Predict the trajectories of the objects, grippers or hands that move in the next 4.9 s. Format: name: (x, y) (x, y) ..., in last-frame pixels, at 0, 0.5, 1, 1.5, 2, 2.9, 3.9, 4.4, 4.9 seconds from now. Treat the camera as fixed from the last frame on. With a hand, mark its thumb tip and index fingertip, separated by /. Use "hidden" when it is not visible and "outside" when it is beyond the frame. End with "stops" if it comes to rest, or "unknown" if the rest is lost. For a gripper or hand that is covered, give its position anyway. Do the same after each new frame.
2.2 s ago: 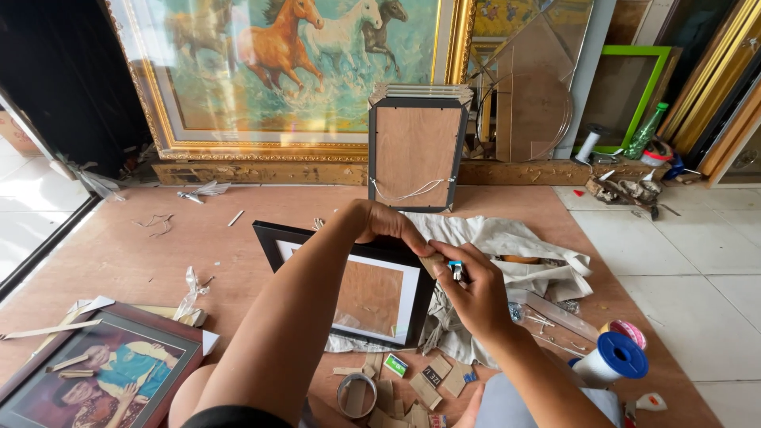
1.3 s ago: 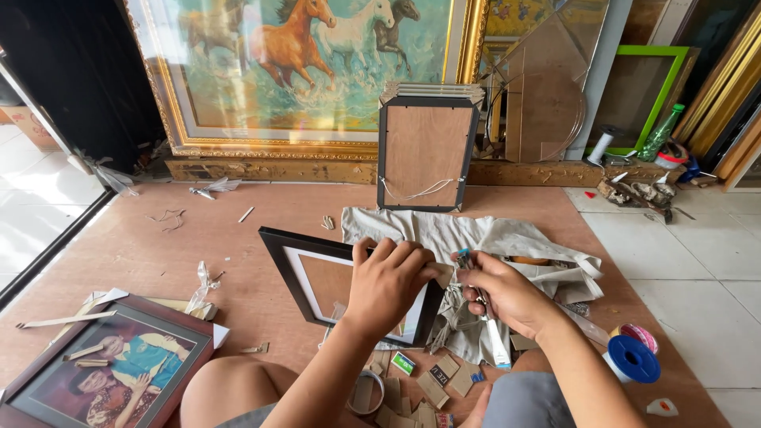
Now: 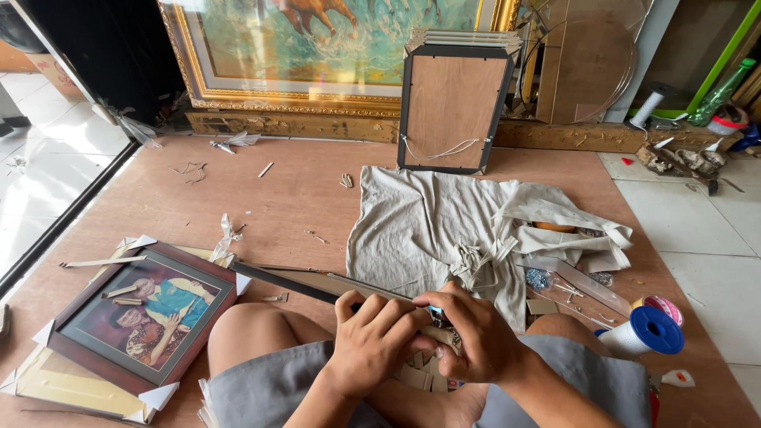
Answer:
black picture frame with white mat: (327, 295) (328, 295) (334, 286) (373, 245) (379, 219) (340, 249) (345, 237) stops
blue and silver stapler: (438, 314) (437, 322) (471, 280) (500, 244) (533, 238) (433, 319) (466, 267) (460, 258) (469, 245)
brown cardboard corner piece: (440, 338) (437, 336) (439, 322) (461, 231) (508, 221) (420, 286) (424, 278) (430, 276) (433, 277)
brown cardboard corner piece: hidden hidden hidden hidden hidden (436, 337) (473, 215) (478, 211) (449, 214)
left hand: (439, 342)/(423, 316) (436, 345)/(439, 290) (438, 330)/(437, 287) (283, 216)/(257, 215) (336, 162)/(332, 186) (399, 228)/(374, 225) (440, 205)/(428, 213) (444, 224)/(428, 215) (429, 177)/(438, 193)
right hand: (437, 345)/(420, 302) (437, 347)/(422, 305) (443, 329)/(423, 295) (470, 239)/(477, 227) (514, 223)/(521, 217) (439, 351)/(435, 324) (484, 215)/(484, 222) (483, 219)/(488, 223) (452, 227)/(460, 220)

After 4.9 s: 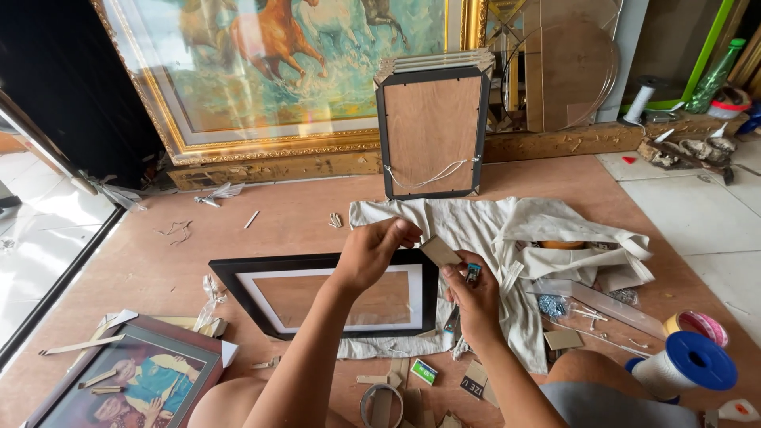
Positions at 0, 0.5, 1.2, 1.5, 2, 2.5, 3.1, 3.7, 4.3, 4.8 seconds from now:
black picture frame with white mat: (327, 296) (328, 296) (331, 294) (332, 293) (329, 294) (326, 299) (321, 311) (313, 359) (320, 375) (319, 376)
blue and silver stapler: (466, 285) (456, 292) (476, 286) (434, 299) (448, 288) (466, 276) (481, 321) (454, 346) (452, 377) (460, 393)
brown cardboard corner piece: (440, 252) (434, 256) (437, 253) (438, 250) (431, 248) (435, 256) (436, 281) hidden hidden hidden
left hand: (407, 219)/(422, 234) (415, 271)/(423, 246) (429, 255)/(416, 250) (434, 253)/(414, 251) (434, 255)/(409, 252) (432, 260)/(430, 251) (436, 286)/(430, 279) (444, 380)/(437, 355) (435, 405)/(439, 387) (431, 409)/(437, 384)
right hand: (445, 267)/(453, 257) (441, 266)/(446, 261) (454, 268)/(464, 271) (424, 292)/(441, 260) (435, 276)/(448, 254) (435, 265)/(456, 259) (475, 264)/(466, 278) (442, 378)/(439, 328) (446, 409)/(442, 367) (440, 407)/(441, 372)

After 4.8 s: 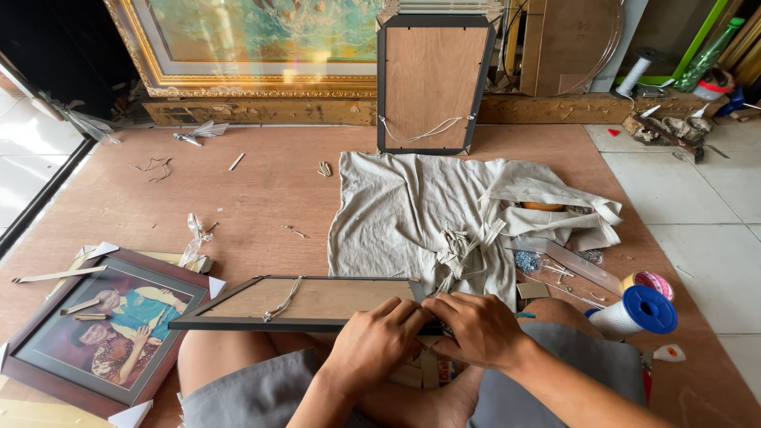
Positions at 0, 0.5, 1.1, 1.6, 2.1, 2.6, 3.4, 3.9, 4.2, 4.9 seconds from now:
black picture frame with white mat: (312, 306) (297, 290) (314, 252) (317, 250) (323, 248) (328, 244) (323, 247) (305, 252) (291, 264) (291, 282)
blue and silver stapler: (442, 326) (434, 296) (454, 247) (457, 242) (459, 229) (449, 235) (438, 234) (474, 280) (447, 250) (406, 298)
brown cardboard corner piece: hidden (409, 323) (423, 252) (423, 243) (423, 236) (423, 232) (419, 230) (420, 256) (409, 287) (407, 314)
left hand: (415, 338)/(422, 316) (415, 324)/(411, 307) (424, 250)/(408, 242) (423, 244)/(413, 235) (424, 233)/(414, 225) (421, 226)/(419, 214) (422, 236)/(414, 215) (415, 255)/(408, 244) (402, 286)/(400, 277) (396, 315)/(397, 300)
right hand: (423, 337)/(426, 307) (406, 323)/(414, 288) (424, 256)/(425, 244) (434, 242)/(429, 238) (433, 237)/(438, 241) (435, 236)/(443, 211) (420, 234)/(417, 226) (450, 251)/(443, 237) (447, 247)/(449, 269) (405, 331)/(395, 292)

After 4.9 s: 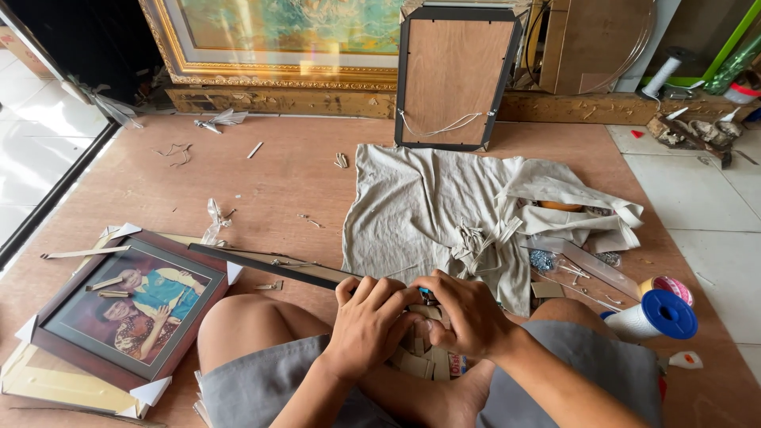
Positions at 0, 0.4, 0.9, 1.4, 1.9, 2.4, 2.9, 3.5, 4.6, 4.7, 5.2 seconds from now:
black picture frame with white mat: (312, 273) (312, 275) (312, 275) (317, 245) (356, 226) (407, 203) (358, 197) (357, 201) (354, 202) (350, 203) (341, 204)
blue and silver stapler: (427, 295) (425, 297) (437, 280) (449, 264) (478, 217) (517, 263) (485, 257) (456, 250) (447, 260) (438, 272) (450, 290)
brown cardboard corner piece: hidden hidden hidden hidden (419, 295) (433, 294) (323, 259) hidden hidden hidden hidden
brown cardboard corner piece: (427, 311) (425, 312) (425, 315) (435, 272) (458, 213) (532, 231) (434, 250) (424, 255) (420, 255) (418, 256) (408, 261)
left hand: (415, 312)/(416, 297) (416, 312)/(415, 291) (413, 313)/(423, 283) (415, 272)/(417, 236) (304, 214)/(281, 190) (344, 122)/(337, 166) (408, 133)/(367, 154) (419, 158)/(415, 129) (435, 134)/(403, 151) (437, 138)/(402, 151) (431, 142)/(396, 154)
right hand: (427, 328)/(415, 289) (429, 332)/(417, 289) (424, 322)/(416, 297) (435, 280)/(428, 258) (460, 212)/(459, 205) (541, 223)/(536, 219) (472, 243)/(469, 236) (446, 255)/(442, 252) (436, 268)/(435, 263) (430, 283)/(430, 278) (447, 323)/(458, 293)

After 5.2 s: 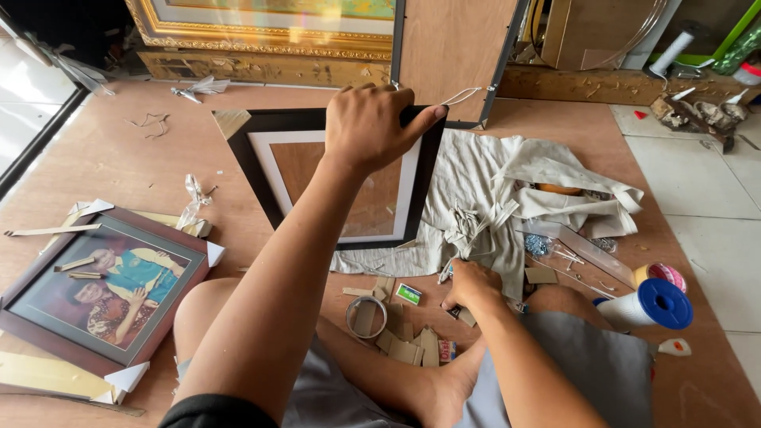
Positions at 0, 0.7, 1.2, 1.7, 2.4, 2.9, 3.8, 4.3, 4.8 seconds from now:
black picture frame with white mat: (335, 181) (342, 188) (352, 191) (363, 190) (368, 189) (364, 188) (360, 190) (362, 193) (349, 200)
blue and silver stapler: (447, 272) (448, 275) (529, 154) (495, 189) (488, 166) (490, 166) (477, 177) (492, 168) (508, 204)
brown cardboard corner piece: (408, 245) (418, 252) (434, 253) (444, 249) (454, 247) (448, 248) (442, 251) (446, 249) (437, 244)
brown cardboard corner piece: (455, 308) (444, 298) (515, 89) (499, 126) (458, 139) (455, 133) (454, 130) (453, 140) (462, 161)
left hand: (437, 113)/(397, 126) (438, 133)/(399, 142) (443, 102)/(403, 152) (436, 109)/(396, 156) (455, 151)/(434, 136) (447, 145)/(425, 133) (455, 143)/(418, 144) (459, 151)/(451, 144) (459, 174)/(451, 158)
right hand: (443, 306)/(455, 276) (448, 290)/(453, 274) (520, 106)/(532, 94) (511, 139)/(511, 147) (454, 156)/(464, 145) (452, 151)/(469, 144) (458, 164)/(465, 145) (455, 162)/(473, 162) (515, 156)/(501, 144)

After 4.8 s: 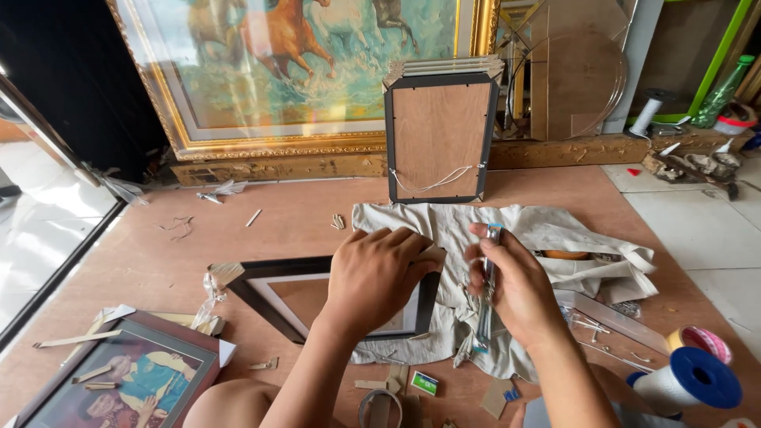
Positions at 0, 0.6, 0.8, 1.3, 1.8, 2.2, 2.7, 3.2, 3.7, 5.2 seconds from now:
black picture frame with white mat: (333, 300) (333, 343) (328, 358) (338, 375) (335, 376) (334, 374) (299, 303) (314, 304) (329, 304) (299, 307)
blue and silver stapler: (487, 288) (457, 324) (461, 339) (463, 374) (465, 388) (464, 389) (454, 313) (461, 275) (455, 267) (455, 340)
brown cardboard corner piece: (433, 254) hidden hidden hidden hidden hidden (419, 329) (422, 296) (421, 286) (407, 320)
left hand: (432, 266)/(425, 251) (451, 341)/(436, 327) (445, 363)/(438, 343) (438, 385)/(443, 375) (437, 386)/(442, 381) (439, 392)/(441, 376) (409, 318)/(400, 314) (418, 293)/(408, 288) (420, 283)/(420, 274) (399, 316)/(397, 308)
right hand: (486, 243)/(474, 232) (438, 368)/(435, 306) (448, 370)/(438, 317) (467, 418)/(441, 355) outside/(452, 370) outside/(453, 373) (432, 322)/(426, 310) (427, 283)/(428, 283) (422, 278)/(433, 283) (440, 313)/(411, 282)

